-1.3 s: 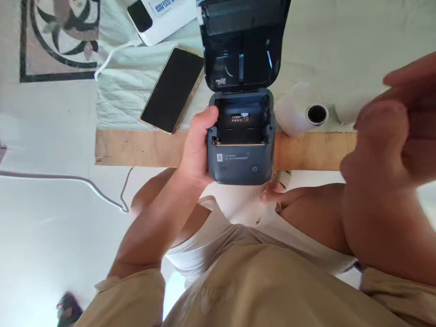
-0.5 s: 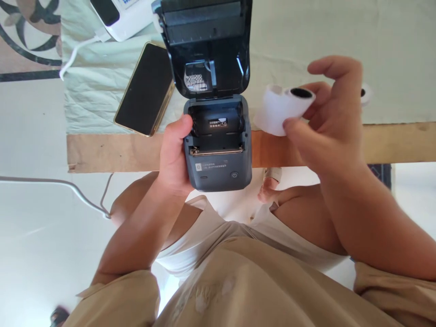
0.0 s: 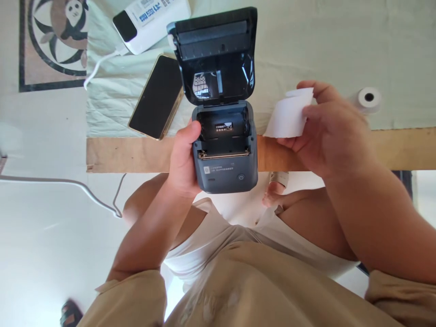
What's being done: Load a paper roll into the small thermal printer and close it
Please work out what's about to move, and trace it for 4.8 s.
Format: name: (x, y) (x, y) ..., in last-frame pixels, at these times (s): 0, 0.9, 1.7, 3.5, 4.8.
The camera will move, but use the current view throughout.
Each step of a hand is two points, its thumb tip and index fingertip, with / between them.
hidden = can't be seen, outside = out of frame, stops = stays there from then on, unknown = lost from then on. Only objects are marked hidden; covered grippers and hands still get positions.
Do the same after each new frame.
small black thermal printer: (224, 143) (229, 144) (239, 148) (249, 146) (251, 141)
thin paper roll with wide black core: (292, 114) (297, 115) (255, 128) (252, 179) (250, 170)
left hand: (195, 114)/(227, 116) (206, 114)/(234, 114) (224, 120)/(232, 117) (246, 163)/(231, 103) (220, 116)/(241, 109)
right hand: (296, 112)/(300, 91) (294, 121)/(298, 86) (264, 140)/(252, 128) (272, 136)/(261, 109) unknown

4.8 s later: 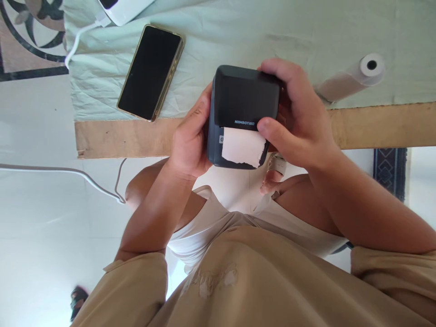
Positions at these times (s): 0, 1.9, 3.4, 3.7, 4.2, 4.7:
thin paper roll with wide black core: (243, 146) hidden hidden hidden (287, 85) (287, 85)
thick paper roll with narrow core: (354, 77) (354, 77) (292, 95) (261, 103) (249, 125) (256, 134)
left hand: (210, 86)/(232, 80) (220, 89)/(234, 80) (236, 99)/(234, 76) (231, 106)/(231, 79) (231, 125)/(229, 78) (245, 151)/(236, 74)

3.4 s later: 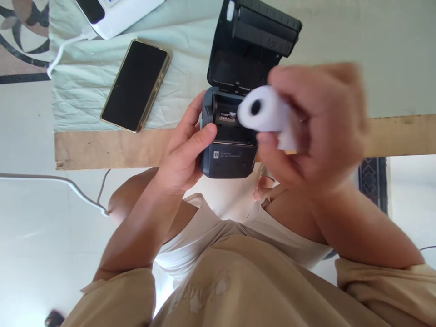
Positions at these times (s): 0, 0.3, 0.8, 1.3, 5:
small black thermal printer: (231, 130) (226, 133) (224, 132) (232, 132) (238, 119)
thick paper roll with narrow core: (269, 114) (241, 119) (227, 141) (238, 149) (240, 122)
left hand: (216, 117)/(216, 94) (212, 124)/(214, 96) (213, 141)/(211, 96) (229, 165)/(217, 93) (204, 96)/(236, 97)
right hand: (268, 123)/(267, 82) (249, 126)/(236, 123) (227, 161)/(231, 171) (292, 96)/(297, 23) (254, 130)/(247, 114)

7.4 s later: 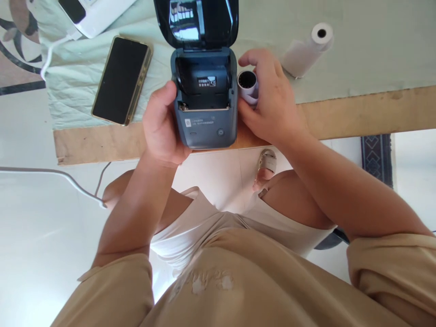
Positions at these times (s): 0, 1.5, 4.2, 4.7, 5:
thin paper roll with wide black core: (248, 87) (276, 32) (196, 125) (198, 126) (196, 116)
left hand: (162, 70)/(203, 72) (173, 70)/(193, 75) (184, 92)/(190, 83) (170, 85)/(183, 90) (171, 78)/(192, 82)
right hand: (243, 97)/(236, 68) (284, 55)/(292, 30) (198, 107)/(199, 54) (204, 105)/(191, 54) (204, 80)/(214, 32)

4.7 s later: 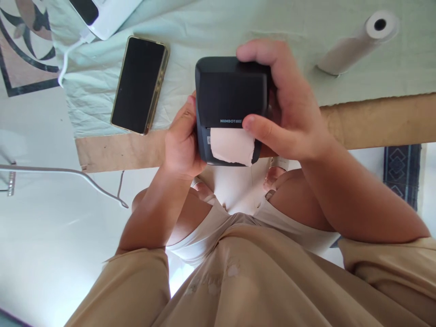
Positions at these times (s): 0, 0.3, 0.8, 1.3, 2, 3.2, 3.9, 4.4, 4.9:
small black thermal printer: (232, 110) (234, 113) (244, 116) (236, 110) (230, 109) (232, 111) (231, 111) (233, 113) (240, 111)
thin paper roll with wide black core: (232, 145) (233, 136) (244, 117) (379, 25) (287, 71) hidden hidden (279, 73) (279, 73)
thick paper roll with narrow core: (360, 43) (360, 43) (360, 43) (360, 43) (360, 43) (261, 77) (241, 103) (230, 120) (239, 147)
left hand: (197, 96)/(213, 102) (203, 91)/(225, 94) (228, 104)/(238, 97) (207, 95)/(226, 96) (202, 93)/(218, 102) (210, 96)/(221, 93) (215, 101)/(224, 85) (228, 116)/(222, 95) (236, 135)/(217, 72)
right hand: (243, 125)/(232, 67) (252, 103)/(260, 37) (249, 113)/(251, 100) unknown

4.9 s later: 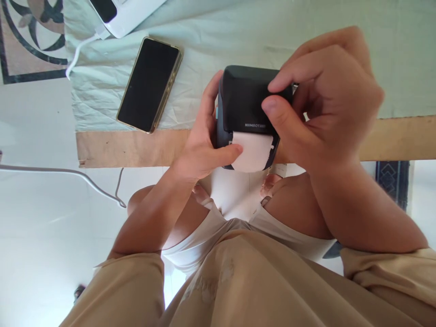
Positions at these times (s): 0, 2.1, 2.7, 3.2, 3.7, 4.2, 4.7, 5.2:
small black thermal printer: (253, 116) (243, 111) (252, 118) (254, 118) (245, 115) stops
thin paper roll with wide black core: (294, 83) (294, 83) (294, 83) (294, 83) (294, 83) (294, 83) (323, 57) (304, 95)
thick paper roll with narrow core: (251, 151) (234, 148) (254, 122) (301, 93) (416, 20) (375, 40) stops
left hand: (248, 139)/(233, 78) (209, 91)/(229, 106) (240, 112)/(250, 88) (241, 108)/(250, 97) (222, 101)/(239, 103) (222, 99)/(242, 100) (220, 97)/(239, 95) (231, 100)/(240, 96)

